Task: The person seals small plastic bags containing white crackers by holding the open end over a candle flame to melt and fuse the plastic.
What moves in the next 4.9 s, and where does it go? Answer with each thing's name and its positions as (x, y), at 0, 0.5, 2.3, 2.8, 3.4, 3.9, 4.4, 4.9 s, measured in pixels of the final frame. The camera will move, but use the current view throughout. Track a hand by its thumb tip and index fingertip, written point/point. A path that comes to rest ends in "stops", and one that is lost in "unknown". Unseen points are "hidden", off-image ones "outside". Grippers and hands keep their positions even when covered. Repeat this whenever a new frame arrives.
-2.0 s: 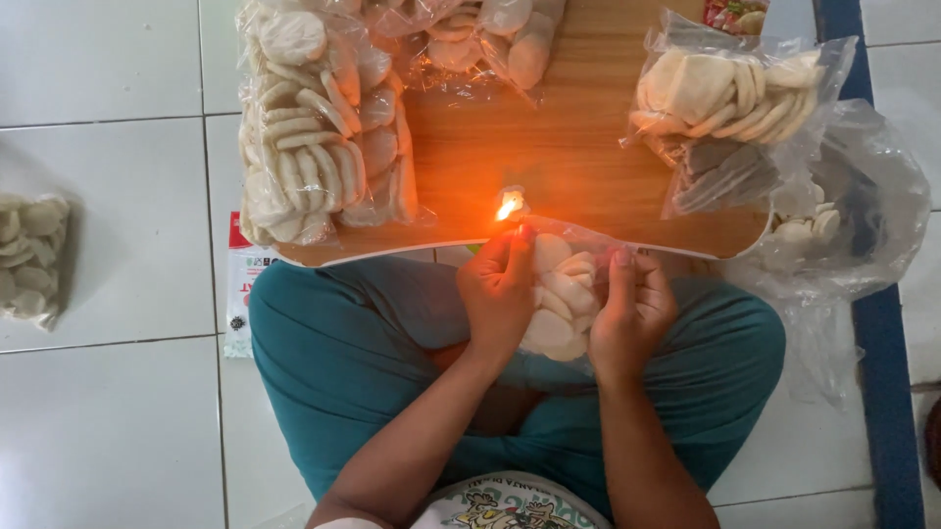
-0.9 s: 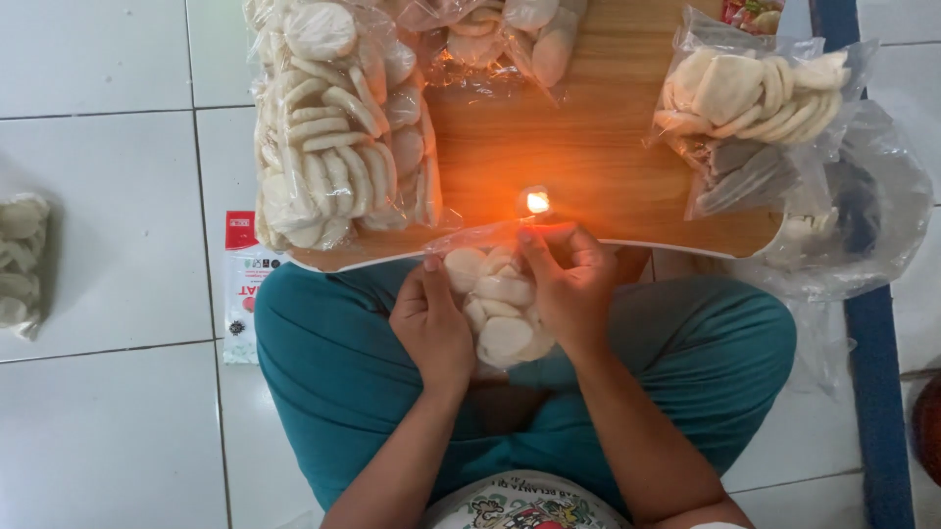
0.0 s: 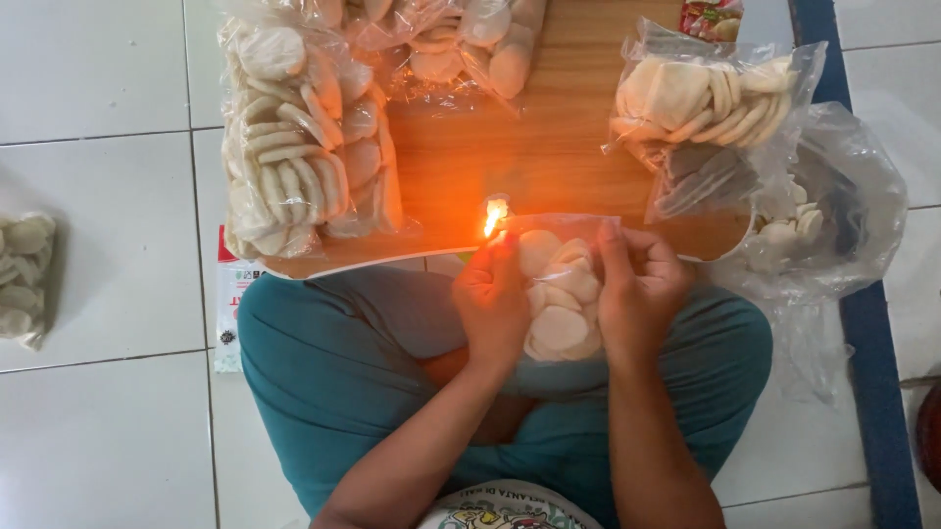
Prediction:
small clear bag of white crackers: (559, 291) (471, 299) hidden hidden (484, 370) (516, 304) (500, 271) (474, 263)
left hand: (507, 241)/(527, 268) (403, 266)/(430, 269) (408, 337)/(427, 318) (389, 377)/(393, 351) (431, 356)/(440, 346) (468, 267)/(495, 253) (442, 223)/(476, 253) (415, 225)/(451, 247)
right hand: (601, 223)/(601, 236) (494, 226)/(494, 240) unknown

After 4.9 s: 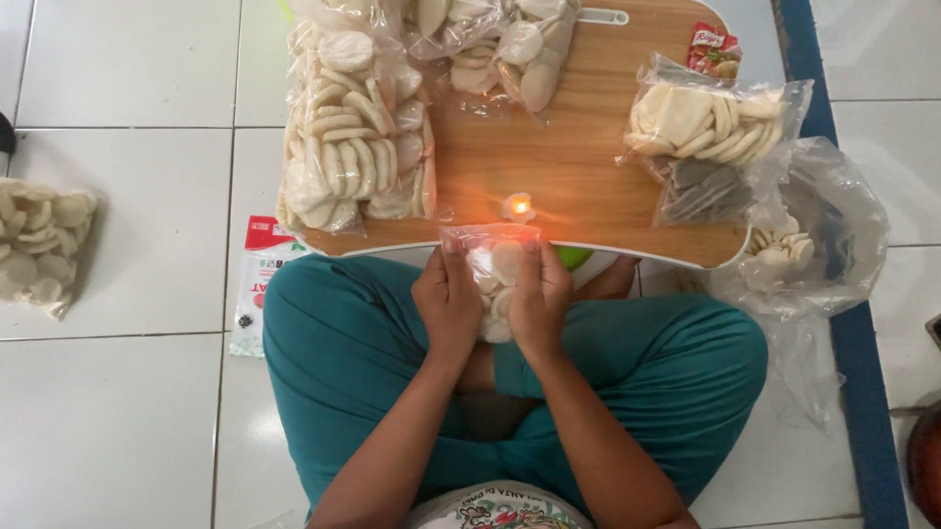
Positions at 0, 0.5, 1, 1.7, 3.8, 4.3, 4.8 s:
small clear bag of white crackers: (497, 284) (504, 277) (554, 280) (498, 282) (443, 335) (449, 329) (485, 335)
left hand: (448, 242)/(477, 266) (464, 233)/(490, 263) (520, 232)/(528, 268) (453, 247)/(481, 259) (437, 302)/(454, 309) (441, 296)/(458, 301) (468, 293)/(480, 304)
right hand: (532, 245)/(507, 253) (539, 236)/(516, 244) (592, 246)/(575, 243) (529, 231)/(510, 244) unknown

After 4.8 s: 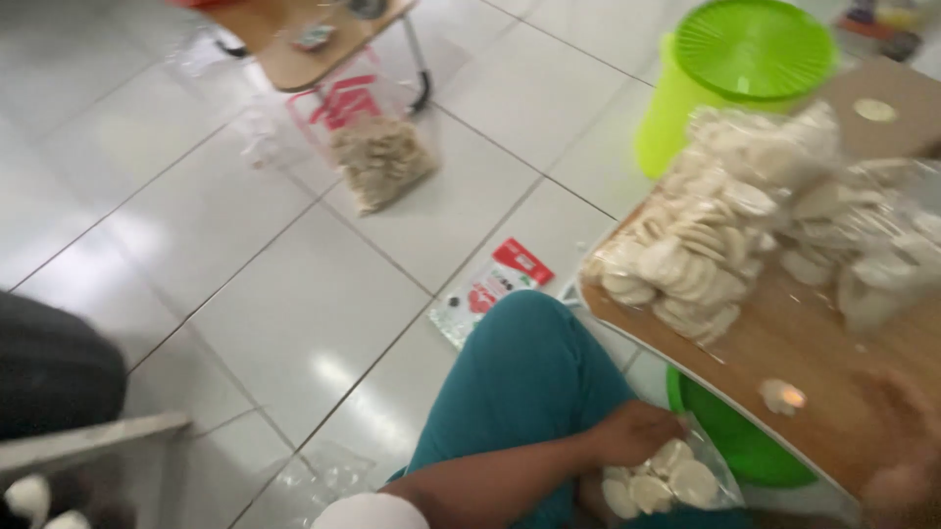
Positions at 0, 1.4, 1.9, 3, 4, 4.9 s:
small clear bag of white crackers: (665, 476) outside (811, 493) (816, 468) (825, 486) (818, 495)
left hand: (681, 431)/(677, 446) (826, 458)/(814, 493) (804, 424)/(784, 460) (813, 411)/(799, 430) (818, 424)/(806, 436) (815, 429)/(787, 444)
right hand: (935, 423)/(894, 386) outside outside/(928, 365) outside outside outside

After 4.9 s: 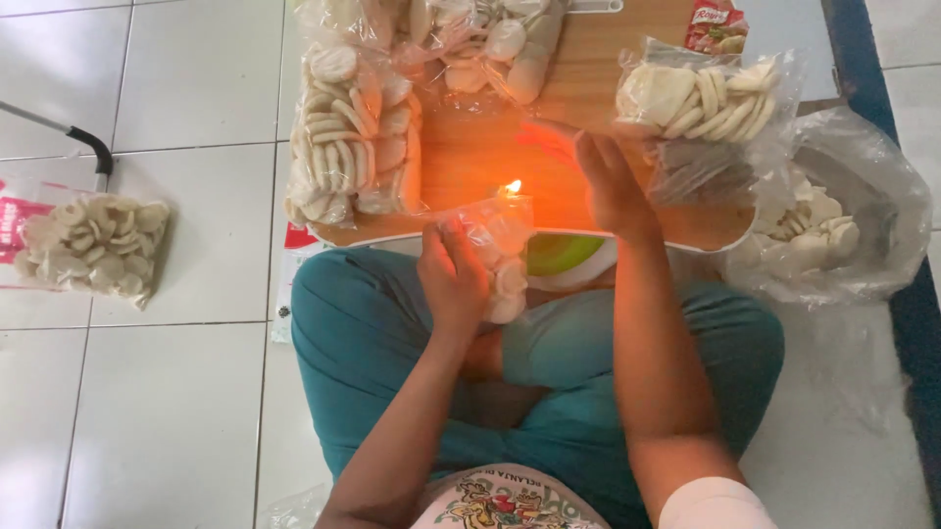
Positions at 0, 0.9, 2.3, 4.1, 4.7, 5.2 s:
small clear bag of white crackers: (498, 259) (491, 250) (790, 96) (597, 19) hidden hidden
left hand: (451, 218)/(464, 241) (442, 218)/(452, 239) (564, 280)/(558, 236) (478, 136)/(498, 120) (362, 338)/(351, 312) (318, 354)/(332, 346)
right hand: (583, 131)/(526, 118) (582, 137)/(525, 126) (908, 14)/(899, 6) (685, 9)/(663, 1) (545, 33)/outside unknown

